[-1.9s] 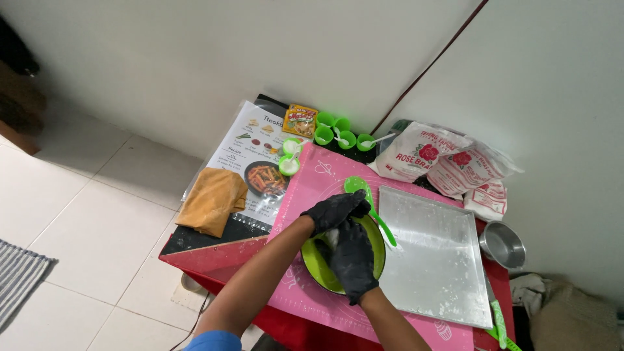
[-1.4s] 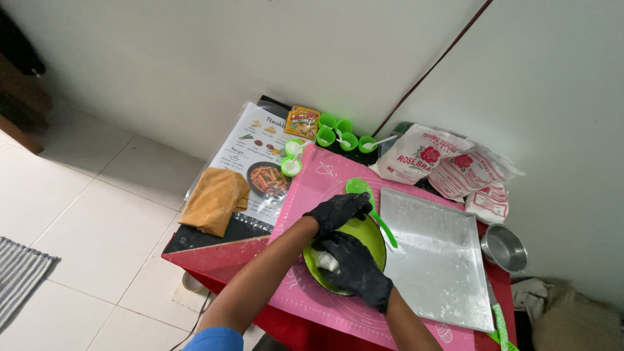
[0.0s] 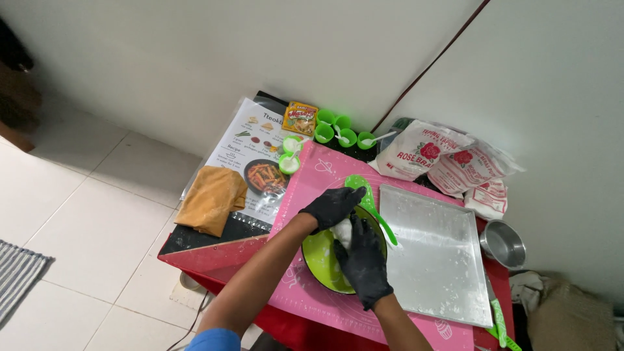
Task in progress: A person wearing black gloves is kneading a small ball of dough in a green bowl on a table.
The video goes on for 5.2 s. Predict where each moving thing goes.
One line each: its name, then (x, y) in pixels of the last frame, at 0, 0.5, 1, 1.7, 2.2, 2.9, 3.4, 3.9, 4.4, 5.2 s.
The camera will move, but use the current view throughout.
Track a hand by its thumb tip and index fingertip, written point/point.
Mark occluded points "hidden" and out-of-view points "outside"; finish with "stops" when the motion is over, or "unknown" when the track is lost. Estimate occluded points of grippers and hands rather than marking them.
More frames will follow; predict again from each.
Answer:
white dough ball: (342, 233) (331, 234) (322, 235) (305, 254) (322, 274) (315, 251) (311, 254) (313, 260) stops
green bowl: (343, 250) (336, 250) (333, 249) (331, 254) (336, 256) (328, 245) (328, 244) (326, 247) stops
left hand: (365, 189)/(357, 205) (361, 189)/(360, 208) (363, 190)/(360, 206) (363, 201)/(357, 214) (368, 204)/(358, 212) (348, 192)/(333, 200) (344, 199)/(330, 198) (327, 193)/(325, 197) (334, 205)/(333, 203) (336, 204)/(330, 203)
right hand: (337, 240)/(355, 215) (320, 235)/(341, 211) (311, 240)/(330, 217) (313, 266)/(303, 238) (325, 281)/(302, 259) (303, 274)/(332, 226) (300, 270)/(327, 229) (311, 283)/(312, 238) (307, 284)/(316, 235) (309, 286)/(310, 247)

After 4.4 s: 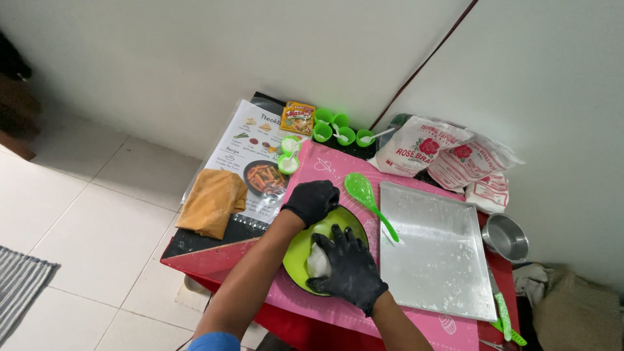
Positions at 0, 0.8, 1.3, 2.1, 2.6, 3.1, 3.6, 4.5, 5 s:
white dough ball: (319, 261) (316, 264) (311, 253) (330, 241) (333, 256) (317, 266) (333, 252) (357, 201) (346, 215)
left hand: (334, 204)/(333, 202) (336, 203)/(330, 202) (338, 206)/(340, 203) (340, 206)/(339, 194) (335, 201)/(338, 204) (341, 205)/(341, 204) (345, 206)/(341, 198) (365, 208)/(363, 176) (363, 197)/(366, 192)
right hand: (309, 284)/(317, 235) (312, 285)/(311, 246) (317, 263)/(298, 242) (320, 253)/(323, 226) (322, 262)/(335, 240) (303, 275)/(318, 246) (319, 244)/(332, 223) (362, 206)/(367, 183) (359, 216)/(362, 203)

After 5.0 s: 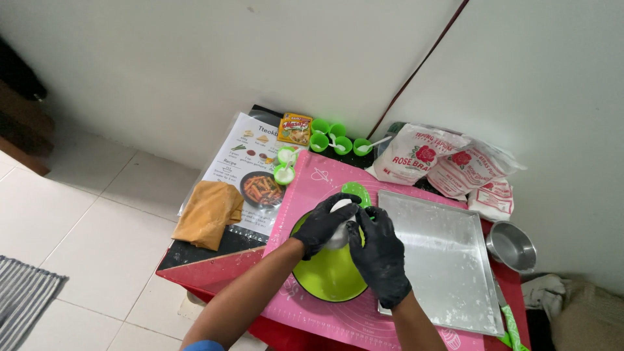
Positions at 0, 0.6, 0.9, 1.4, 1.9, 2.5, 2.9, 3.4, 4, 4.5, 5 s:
white dough ball: (340, 223) (339, 228) (334, 223) (337, 218) (349, 216) (341, 216) (336, 213) (324, 211) (321, 219) (321, 220) (326, 212)
left hand: (355, 205)/(359, 200) (349, 204)/(354, 208) (351, 200)/(351, 197) (343, 196)/(342, 196) (350, 200)/(351, 207) (339, 192)/(345, 203) (322, 182)/(329, 193) (321, 178)/(330, 194) (325, 188)/(319, 206) (326, 192)/(319, 208) (326, 185)/(323, 201)
right hand: (353, 225)/(356, 211) (373, 220)/(366, 217) (371, 212)/(356, 211) (345, 230)/(355, 207) (343, 226)/(356, 206) (343, 232)/(357, 210) (360, 234)/(370, 208) (340, 260)/(339, 232) (348, 262)/(338, 237) (366, 250)/(347, 234) (346, 248)/(349, 228)

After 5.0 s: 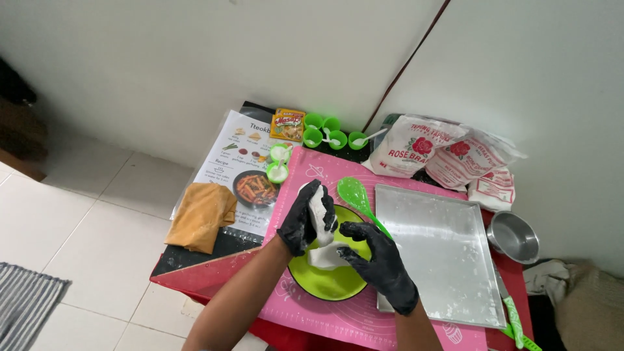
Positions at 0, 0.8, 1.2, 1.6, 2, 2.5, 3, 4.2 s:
white dough ball: (320, 213) (334, 217) (340, 237) (337, 235) (336, 238) (343, 240) (346, 243) (327, 211)
left hand: (318, 185)/(316, 202) (332, 202)/(342, 201) (342, 228)/(346, 219) (336, 215)/(348, 211) (331, 215)/(350, 202) (345, 256)/(359, 227) (354, 263)/(356, 240) (348, 204)/(334, 227)
right hand: (340, 249)/(344, 228) (366, 239)/(354, 226) (335, 253)/(350, 212) (344, 244)/(350, 222) (344, 250)/(349, 226) (347, 252)/(353, 228) (346, 254)/(349, 228) (367, 236)/(361, 227)

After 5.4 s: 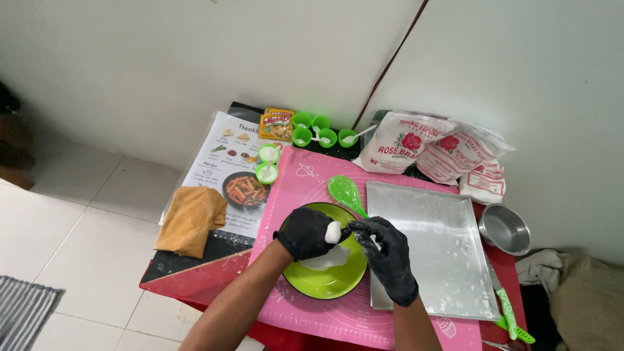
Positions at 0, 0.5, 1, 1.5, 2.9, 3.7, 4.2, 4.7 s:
left hand: (344, 241)/(328, 238) (338, 248)/(334, 230) (347, 252)/(346, 221) (339, 245)/(336, 229) (339, 242)/(335, 231) (342, 242)/(343, 229) (343, 247)/(340, 231) (340, 241)/(338, 232)
right hand: (360, 234)/(355, 223) (331, 248)/(335, 220) (341, 246)/(343, 223) (340, 246)/(345, 228) (343, 243)/(345, 231) (350, 234)/(353, 224) (340, 247)/(342, 230) (346, 242)/(345, 226)

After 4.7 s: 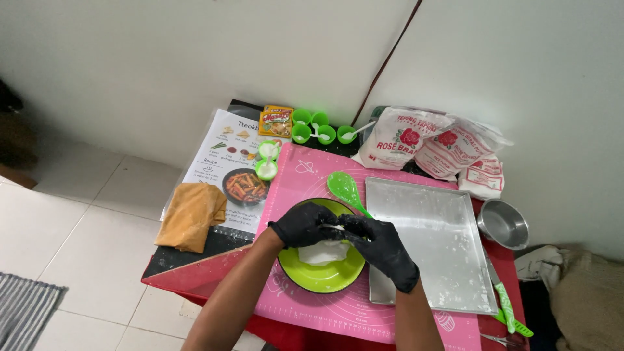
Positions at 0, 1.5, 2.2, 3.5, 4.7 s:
white dough ball: (332, 229) (333, 247) (324, 243) (339, 250) (337, 256)
left hand: (340, 236)/(337, 226) (340, 266)/(346, 231) (311, 261)/(327, 218) (346, 263)/(352, 233) (351, 263)/(349, 251)
right hand: (345, 236)/(344, 220) (372, 216)/(354, 214) (374, 223)/(353, 219) (367, 224)/(357, 217) (381, 216)/(367, 213)

